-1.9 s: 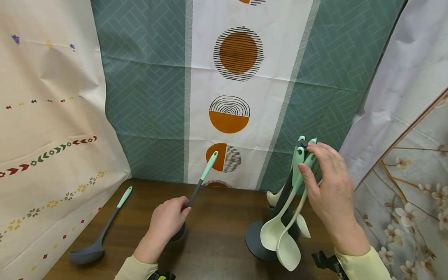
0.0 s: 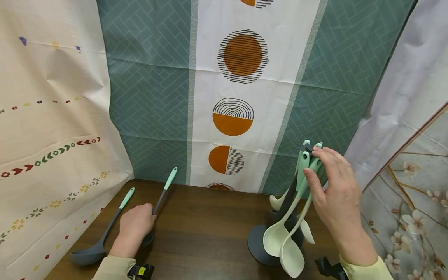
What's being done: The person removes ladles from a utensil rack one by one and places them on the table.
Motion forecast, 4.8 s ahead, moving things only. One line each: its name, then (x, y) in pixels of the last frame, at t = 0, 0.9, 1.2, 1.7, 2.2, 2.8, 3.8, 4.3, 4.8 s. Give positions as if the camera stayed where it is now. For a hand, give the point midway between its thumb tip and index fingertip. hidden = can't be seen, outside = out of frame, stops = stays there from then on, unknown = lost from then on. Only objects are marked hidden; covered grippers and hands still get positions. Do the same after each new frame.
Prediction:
dark gray ladle with mint handle: (155, 210) (138, 217) (135, 218) (134, 217) (128, 220) (128, 221) (126, 222) (130, 221) (136, 221)
left hand: (151, 219) (137, 223) (134, 225) (129, 227) (125, 228) (124, 228) (124, 230) (125, 226) (130, 217)

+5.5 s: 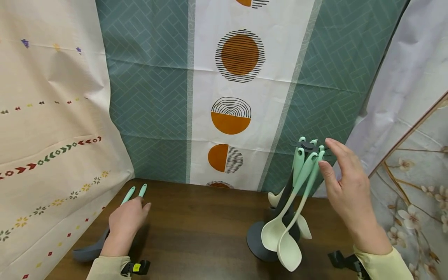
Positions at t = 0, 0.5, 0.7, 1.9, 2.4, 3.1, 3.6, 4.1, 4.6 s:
left hand: (144, 206) (162, 198) (172, 195) (208, 196) (222, 199) (233, 204) (234, 205) (240, 206) (250, 205)
right hand: (321, 152) (319, 152) (319, 155) (320, 151) (320, 151) (319, 151) (304, 149) (302, 144) (303, 145)

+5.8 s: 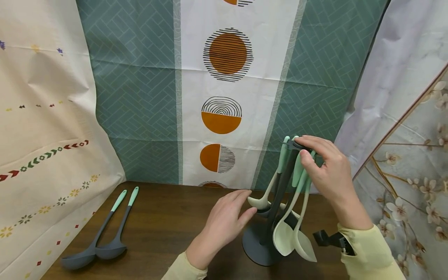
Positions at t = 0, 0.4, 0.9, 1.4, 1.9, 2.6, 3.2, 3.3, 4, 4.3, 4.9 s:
cream ladle with mint handle: (274, 179) (274, 179) (274, 179) (272, 180) (273, 180) (274, 181) (271, 185) (271, 185) (268, 183) stops
left hand: (251, 201) (257, 196) (259, 191) (265, 189) (268, 190) (269, 193) (267, 196) (267, 197) (264, 196) stops
right hand: (299, 145) (301, 145) (301, 145) (303, 145) (297, 147) (306, 145) (307, 143) (307, 143) (307, 143) (307, 141) (298, 144)

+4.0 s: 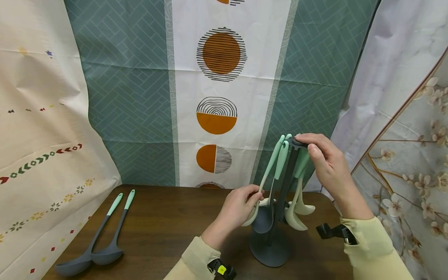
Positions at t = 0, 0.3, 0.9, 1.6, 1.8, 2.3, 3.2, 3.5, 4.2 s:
cream ladle with mint handle: (262, 184) (261, 185) (260, 185) (258, 186) (256, 186) (251, 189) (231, 197) (226, 198) (206, 199)
left hand: (261, 196) (260, 196) (259, 197) (257, 198) (256, 198) (251, 200) (232, 206) (226, 207) (206, 207)
right hand: (302, 142) (302, 140) (293, 143) (295, 140) stops

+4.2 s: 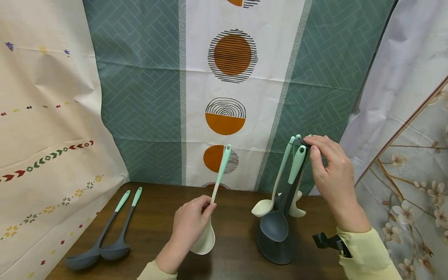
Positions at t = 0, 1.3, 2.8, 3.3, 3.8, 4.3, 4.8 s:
cream ladle with mint handle: (214, 199) (180, 200) (158, 208) (154, 212) (151, 216) (152, 218) (149, 222)
left hand: (213, 206) (185, 207) (163, 214) (158, 216) (155, 219) (154, 221) (153, 222)

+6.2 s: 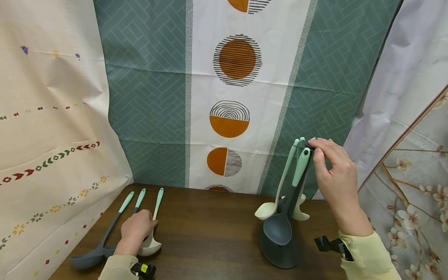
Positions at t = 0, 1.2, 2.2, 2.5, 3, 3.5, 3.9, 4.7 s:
cream ladle with mint handle: (153, 222) (163, 225) stops
left hand: (151, 226) (158, 209) (184, 194) (191, 192) (207, 193) (223, 196) (236, 199) (255, 203)

